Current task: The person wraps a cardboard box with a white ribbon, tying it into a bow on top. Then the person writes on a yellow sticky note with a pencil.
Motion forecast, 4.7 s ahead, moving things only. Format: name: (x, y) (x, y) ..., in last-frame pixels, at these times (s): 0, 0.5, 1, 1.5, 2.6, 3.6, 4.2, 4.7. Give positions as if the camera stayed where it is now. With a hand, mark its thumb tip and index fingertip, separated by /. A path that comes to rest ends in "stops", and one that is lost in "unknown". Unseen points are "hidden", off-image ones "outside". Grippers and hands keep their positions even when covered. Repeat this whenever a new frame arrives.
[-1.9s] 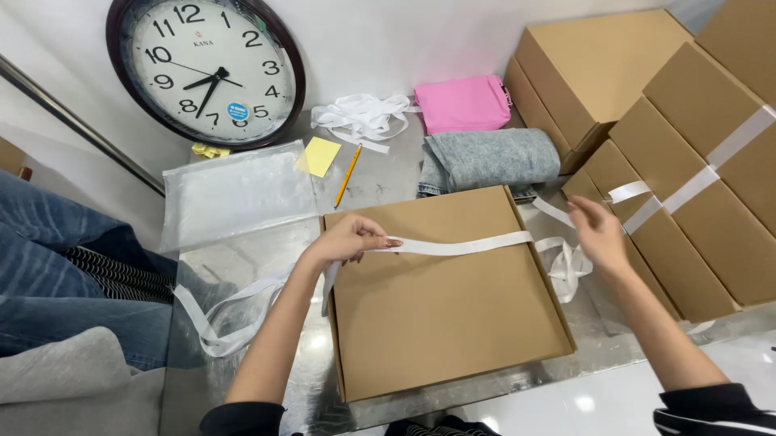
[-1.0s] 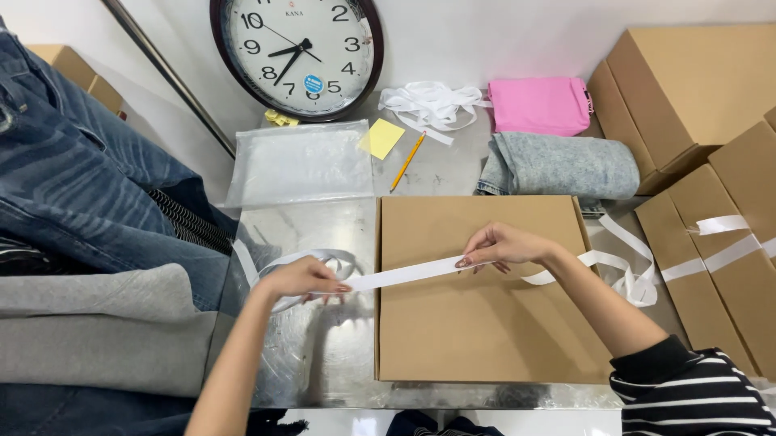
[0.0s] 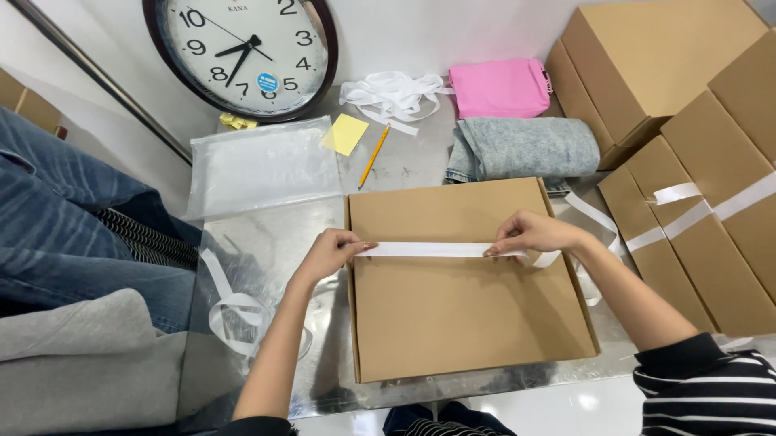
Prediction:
flat brown cardboard box: (466, 280) (466, 280) (466, 280) (449, 275) (409, 173) (474, 275) (457, 311) (457, 311)
long white ribbon: (443, 249) (455, 253) (444, 254) (440, 257) (423, 207) (242, 284) (242, 309) (251, 309)
left hand: (367, 247)/(365, 252) (346, 252)/(334, 265) (324, 264)/(325, 271) (326, 268)/(333, 274) (275, 183)/(285, 194) (315, 268)/(321, 278) (310, 342)/(311, 357) (315, 360)/(303, 370)
right hand: (488, 252)/(492, 255) (571, 249)/(575, 256) (555, 247)/(556, 251) (543, 249)/(543, 252) (527, 175)/(535, 163) (573, 249)/(566, 235) (580, 287)/(581, 288) (579, 277)/(583, 280)

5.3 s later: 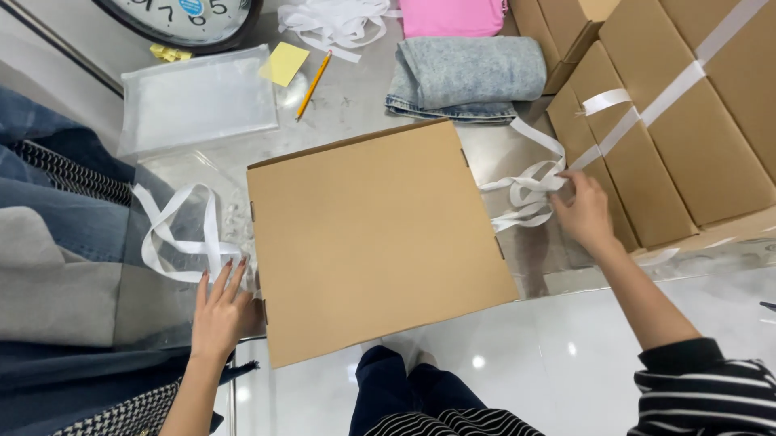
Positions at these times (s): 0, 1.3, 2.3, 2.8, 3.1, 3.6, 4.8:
long white ribbon: (527, 196) (534, 188) (542, 169) (544, 183) (539, 181) (531, 172) (514, 189)
left hand: (246, 297)/(243, 304) (248, 299)/(255, 273) (253, 297)/(250, 295) (250, 296)/(244, 298) (259, 292)/(256, 295) (252, 280)/(253, 284) (231, 287)/(227, 278)
right hand: (553, 197)/(559, 176) (504, 210)/(509, 209) (494, 219)/(477, 211) (512, 233)/(512, 228) (514, 213)/(516, 211) (517, 201)/(515, 198) (505, 181)/(491, 189)

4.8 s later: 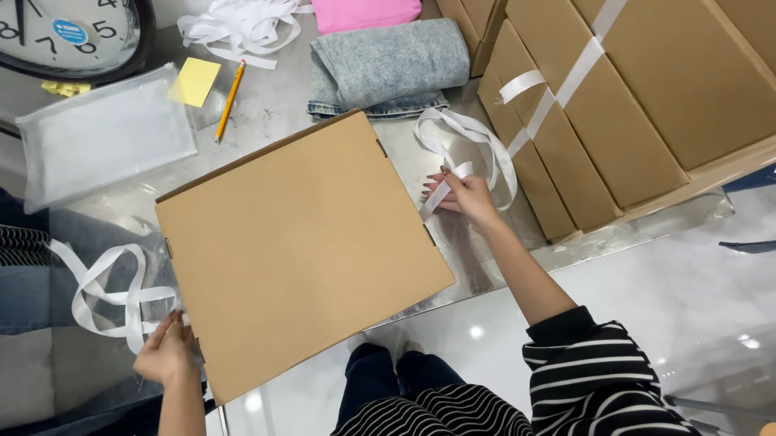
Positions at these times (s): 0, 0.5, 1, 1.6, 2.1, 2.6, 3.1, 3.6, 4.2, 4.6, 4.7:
long white ribbon: (455, 177) (388, 137) (258, 200) (254, 175) (268, 159) (248, 208) (253, 192) (233, 196) (270, 195) stops
left hand: (180, 323)/(175, 314) (209, 243)/(204, 227) (256, 224)/(218, 178) (224, 191)/(249, 202) (235, 205)/(240, 190) (264, 215)/(273, 199) (260, 180)/(275, 192) (249, 180)/(271, 198) (254, 189)/(270, 193) (245, 192)/(262, 199) (244, 194)/(259, 201)
right hand: (443, 170)/(432, 180) (366, 136)/(348, 153) (231, 185)/(232, 195) (270, 83)/(255, 95) (335, 41)/(322, 52) (209, 33)/(211, 77) (101, 217)/(141, 221) (22, 290)/(52, 271) (280, 177)/(287, 183) (277, 168)/(290, 174) (284, 161)/(295, 167)

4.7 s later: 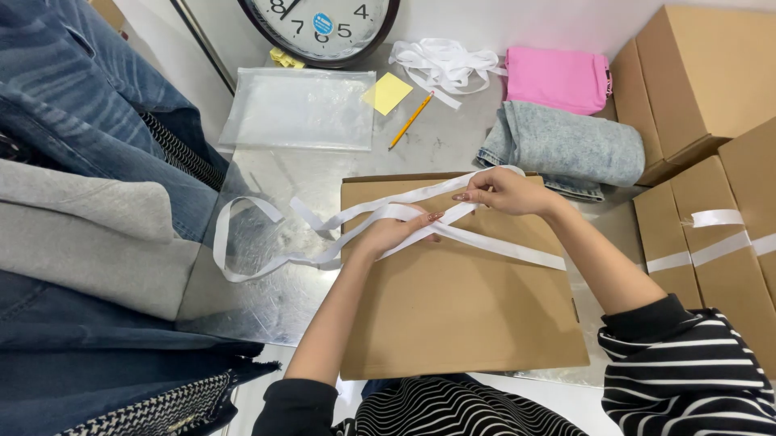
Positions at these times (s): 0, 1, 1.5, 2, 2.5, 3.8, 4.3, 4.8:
flat brown cardboard box: (457, 274) (457, 274) (457, 274) (457, 274) (457, 274) (457, 267) (444, 254) (455, 250)
long white ribbon: (439, 225) (467, 232) (473, 230) (476, 242) (468, 237) (475, 257) (462, 238) (467, 230)
left hand: (441, 217)/(440, 227) (432, 214)/(428, 222) (432, 207)/(426, 215) (439, 220)/(436, 223) (439, 222)/(434, 226) (435, 182)/(414, 190) (378, 211)/(359, 229) (374, 204)/(365, 216)
right hand: (462, 198)/(467, 206) (582, 213)/(587, 221) (691, 224)/(681, 216) (509, 247)/(501, 234) (527, 217)/(534, 215) (536, 332)/(535, 352) (549, 256)/(545, 268) (558, 254)/(557, 261)

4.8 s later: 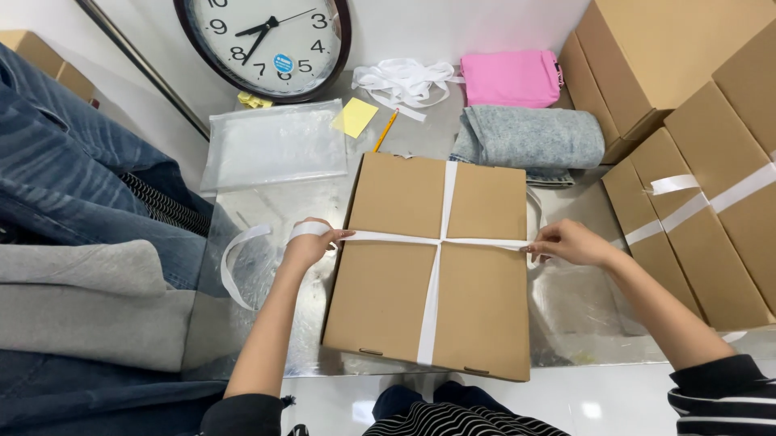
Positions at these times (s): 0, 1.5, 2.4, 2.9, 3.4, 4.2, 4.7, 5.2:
flat brown cardboard box: (433, 262) (440, 264) (442, 127) (451, 121) (465, 269) (420, 292) stops
long white ribbon: (440, 241) (450, 250) (439, 179) (434, 188) (480, 229) (437, 282) (434, 286) (430, 288)
left hand: (348, 231)/(342, 243) (345, 233)/(346, 244) (299, 134)/(307, 147) (307, 131)/(314, 139) (313, 208)/(318, 208) (340, 290)/(341, 287) (327, 275)/(331, 277) (335, 279)/(337, 281)
right hand: (528, 249)/(529, 256) (540, 262)/(537, 269) (566, 150)/(558, 152) (529, 161)/(541, 148) (533, 238)/(538, 223) (526, 291)/(524, 290) (521, 285)/(525, 276) (581, 232)/(588, 236)

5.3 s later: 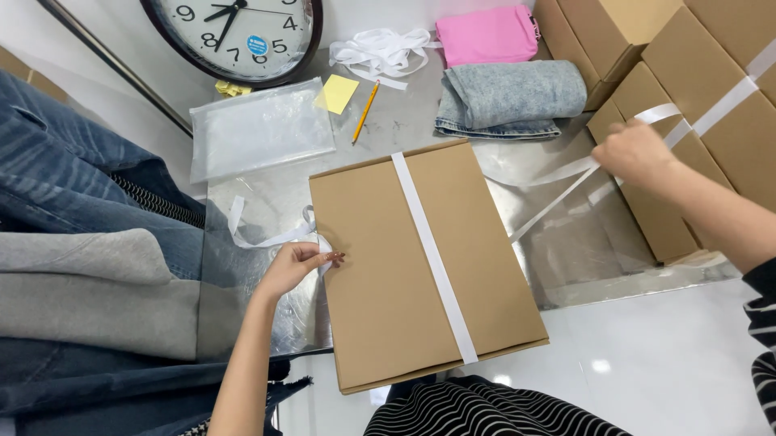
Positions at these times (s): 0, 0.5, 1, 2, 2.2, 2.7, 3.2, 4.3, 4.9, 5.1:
flat brown cardboard box: (423, 262) (423, 262) (423, 262) (423, 262) (423, 262) (423, 262) (423, 262) (423, 262) (410, 270) (410, 270)
long white ribbon: (432, 254) (434, 249) (427, 249) (423, 238) (421, 240) (408, 221) (413, 230) (413, 218) (408, 222) (405, 214)
left hand: (335, 255)/(338, 262) (344, 250)/(345, 250) (338, 249)/(340, 248) (399, 228)/(412, 223) (397, 227)/(402, 226) (404, 207)/(364, 217) (403, 224)/(411, 231) (406, 216)/(412, 222) (422, 236)/(421, 231) (422, 240)/(419, 230)
right hand: (628, 164)/(623, 166) (538, 228)/(556, 262) (521, 201)/(516, 213) (389, 184)/(392, 203) (368, 185)/(377, 201) (266, 266)/(276, 257) (377, 192)/(385, 225) (485, 219)/(476, 192) (508, 220)/(498, 182) (477, 215)/(459, 183)

